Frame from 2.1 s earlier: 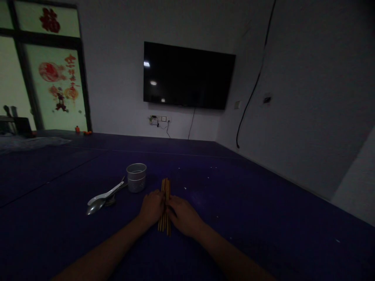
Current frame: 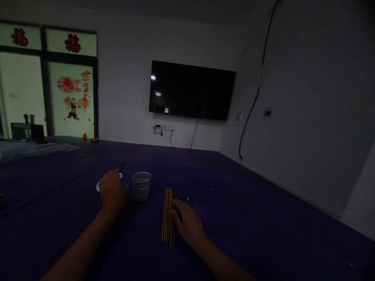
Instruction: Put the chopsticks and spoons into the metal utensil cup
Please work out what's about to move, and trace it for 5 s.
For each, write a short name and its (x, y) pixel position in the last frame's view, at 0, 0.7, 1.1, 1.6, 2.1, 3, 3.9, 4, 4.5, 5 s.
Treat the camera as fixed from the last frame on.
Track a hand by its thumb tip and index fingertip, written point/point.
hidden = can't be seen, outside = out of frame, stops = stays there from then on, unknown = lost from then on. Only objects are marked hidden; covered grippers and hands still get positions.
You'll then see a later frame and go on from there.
white ceramic soup spoon: (105, 183) (170, 216) (174, 212) (178, 203) (180, 200) (169, 194) (161, 197) stops
shiny metal spoon: (119, 172) (180, 238) hidden hidden hidden hidden (174, 201) (174, 201) (182, 199) (183, 200)
left hand: (118, 179)/(119, 172) (176, 228)/(186, 213) (176, 229)/(186, 227) (178, 219)/(181, 216) (174, 211)/(175, 211) (164, 198)/(165, 198) (165, 204)/(164, 199) stops
right hand: (174, 211)/(170, 201) (175, 219)/(169, 205) (179, 222)/(174, 220) (181, 217)/(174, 206) (180, 208)/(174, 203) (181, 205)/(175, 204) (180, 205)/(176, 206) (181, 206)/(176, 206) (181, 205)/(180, 212) (187, 209)/(178, 211)

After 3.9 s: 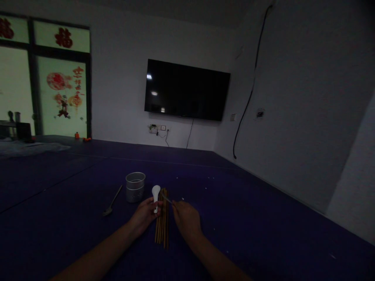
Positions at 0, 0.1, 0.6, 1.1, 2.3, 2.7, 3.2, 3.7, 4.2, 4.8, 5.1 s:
shiny metal spoon: (169, 201) (169, 201) (177, 198) (177, 200) (176, 203) (176, 202) (174, 206) stops
right hand: (175, 205)/(171, 206) (176, 206)/(171, 206) (176, 205)/(175, 212) (181, 208)/(173, 211) (181, 209)/(174, 206) (181, 209)/(173, 207) (177, 210)/(172, 209) (175, 211)/(172, 210) (174, 211)/(171, 211) (172, 214)/(170, 213) (172, 214)/(170, 213)

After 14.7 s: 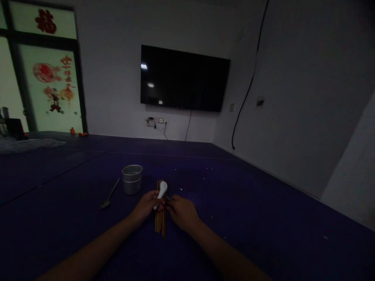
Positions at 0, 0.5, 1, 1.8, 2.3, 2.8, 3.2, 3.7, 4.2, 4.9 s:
white ceramic soup spoon: (162, 192) (162, 191) (160, 189) (160, 185) (169, 193) (169, 194) (165, 190) (152, 192) stops
shiny metal spoon: (168, 198) (168, 198) (169, 199) (169, 194) (176, 197) (177, 199) (175, 194) (175, 193) (174, 188) (171, 203)
left hand: (163, 201)/(164, 196) (162, 195)/(162, 200) (162, 192)/(164, 194) (160, 192)/(164, 187) (162, 202)/(171, 194) (162, 203)/(170, 198) (159, 201)/(164, 195) (148, 202)/(152, 195) (150, 203)/(151, 199) (154, 203)/(153, 198)
right hand: (169, 207)/(167, 207) (169, 207)/(167, 208) (169, 208)/(168, 208) (172, 202)/(169, 205) (179, 200)/(176, 202) (178, 202)/(172, 205) (177, 201)/(173, 205) (177, 201)/(172, 203) (178, 196)/(172, 187) (175, 202)/(166, 203)

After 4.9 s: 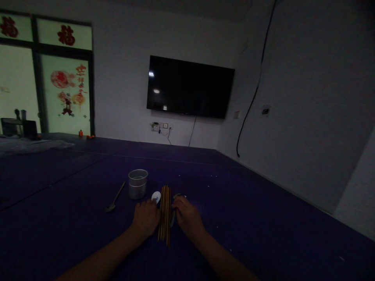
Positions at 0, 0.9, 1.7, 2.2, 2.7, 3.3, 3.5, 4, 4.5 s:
right hand: (178, 209)/(170, 210) (178, 215)/(171, 219) (177, 216)/(171, 218) (176, 217)/(170, 218) (176, 217)/(168, 217) (175, 217)/(168, 217) (175, 216)/(168, 216) (178, 209)/(170, 209) (178, 211)/(170, 211)

